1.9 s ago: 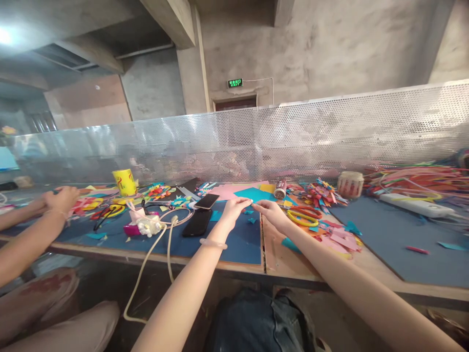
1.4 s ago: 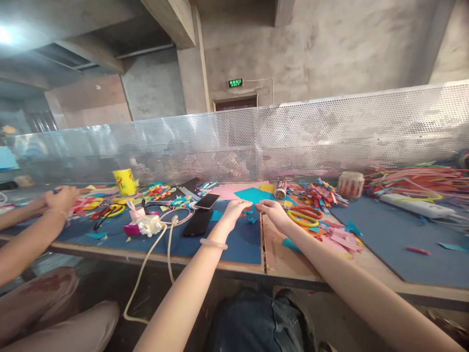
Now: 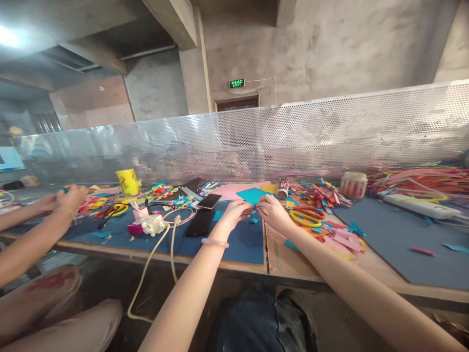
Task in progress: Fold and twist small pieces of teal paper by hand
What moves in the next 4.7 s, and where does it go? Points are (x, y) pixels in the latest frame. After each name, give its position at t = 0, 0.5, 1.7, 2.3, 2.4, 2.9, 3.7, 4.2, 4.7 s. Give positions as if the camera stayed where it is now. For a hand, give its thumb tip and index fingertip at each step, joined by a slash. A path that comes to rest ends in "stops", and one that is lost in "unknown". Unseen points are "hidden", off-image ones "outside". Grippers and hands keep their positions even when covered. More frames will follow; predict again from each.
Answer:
left hand: (253, 205)/(252, 205) (254, 205)/(253, 203) (256, 205)/(256, 204) (256, 205)/(255, 203) (257, 206)/(256, 205) (260, 211)/(261, 213) (260, 210)/(260, 212) (256, 205)/(257, 209) (254, 201)/(256, 205)

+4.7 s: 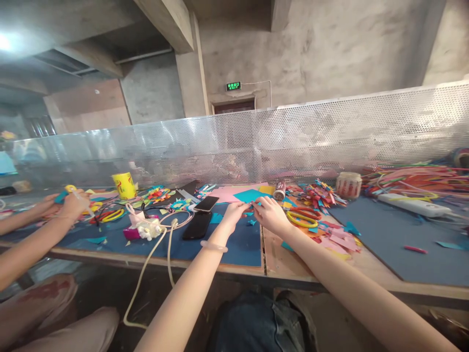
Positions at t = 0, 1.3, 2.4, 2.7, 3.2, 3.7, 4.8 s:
left hand: (251, 203)/(253, 207) (255, 209)/(257, 211) (258, 211)/(261, 211) (257, 211)/(260, 213) (252, 204)/(251, 204) stops

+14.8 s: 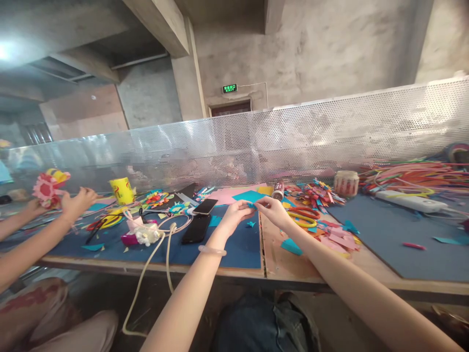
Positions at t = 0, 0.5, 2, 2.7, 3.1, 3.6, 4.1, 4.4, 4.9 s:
left hand: (253, 210)/(251, 205) (253, 209)/(250, 207) (254, 210)/(252, 205) (256, 210)/(252, 205) (256, 210)/(252, 205) (254, 209)/(252, 204) (255, 210)/(251, 207) (255, 210)/(251, 208) (255, 208)/(256, 213)

